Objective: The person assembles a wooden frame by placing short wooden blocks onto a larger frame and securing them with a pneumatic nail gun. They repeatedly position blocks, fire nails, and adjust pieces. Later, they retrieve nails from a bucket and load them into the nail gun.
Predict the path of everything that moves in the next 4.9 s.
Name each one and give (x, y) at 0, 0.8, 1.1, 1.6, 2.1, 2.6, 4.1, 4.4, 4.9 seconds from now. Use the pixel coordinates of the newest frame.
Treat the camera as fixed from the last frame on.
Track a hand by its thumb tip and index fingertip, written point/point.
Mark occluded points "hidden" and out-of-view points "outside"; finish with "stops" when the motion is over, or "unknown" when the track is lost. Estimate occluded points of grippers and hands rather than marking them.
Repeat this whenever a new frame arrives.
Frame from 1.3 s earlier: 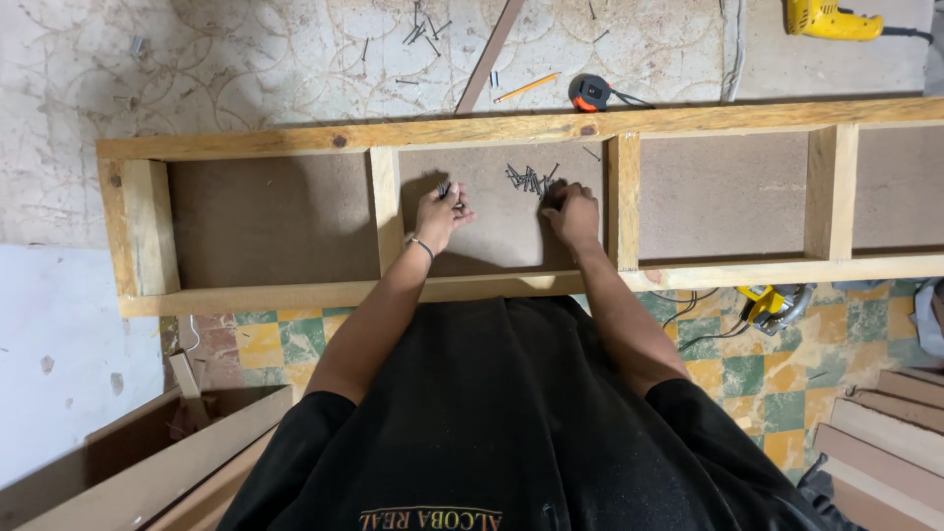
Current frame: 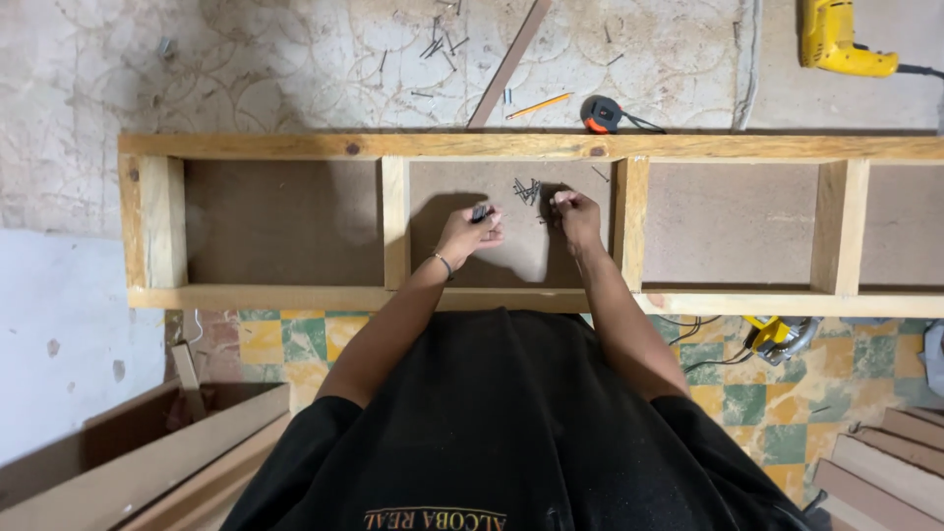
bunch of black screws: (479, 214) (488, 221) (493, 218) (485, 240) (482, 234) (476, 231) (488, 220) (485, 215) (479, 213)
left hand: (498, 216)/(495, 213) (503, 221)/(500, 217) (507, 213)/(503, 211) (491, 240)/(489, 238) (498, 233)/(496, 242) (488, 228)/(488, 229) (495, 219)/(497, 218) (495, 222)/(500, 222) (492, 213)/(490, 211)
right hand: (558, 198)/(555, 199) (551, 217)/(553, 214) (508, 226)/(513, 224) (520, 245)/(537, 218) (538, 222)/(535, 220) (492, 252)/(490, 245) (508, 230)/(506, 216) (529, 195)/(551, 185) (547, 210)/(550, 200)

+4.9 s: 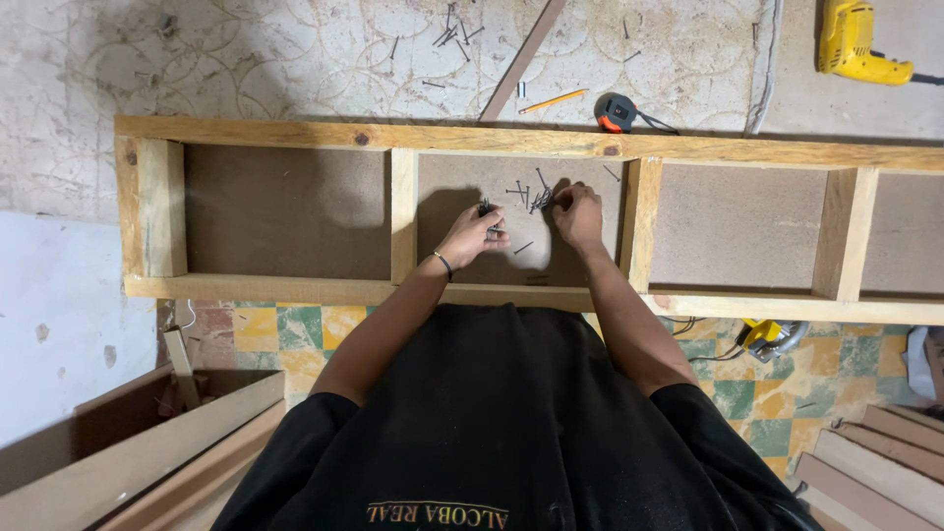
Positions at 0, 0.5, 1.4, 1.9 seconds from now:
bunch of black screws: (487, 211) (499, 217) (532, 228) (479, 236)
left hand: (500, 211)/(498, 209) (511, 219)/(509, 216) (534, 227)/(543, 224) (484, 237)/(489, 233)
right hand: (554, 209)/(558, 199) (544, 204)/(546, 199) (545, 259)/(549, 251) (535, 254)/(532, 258)

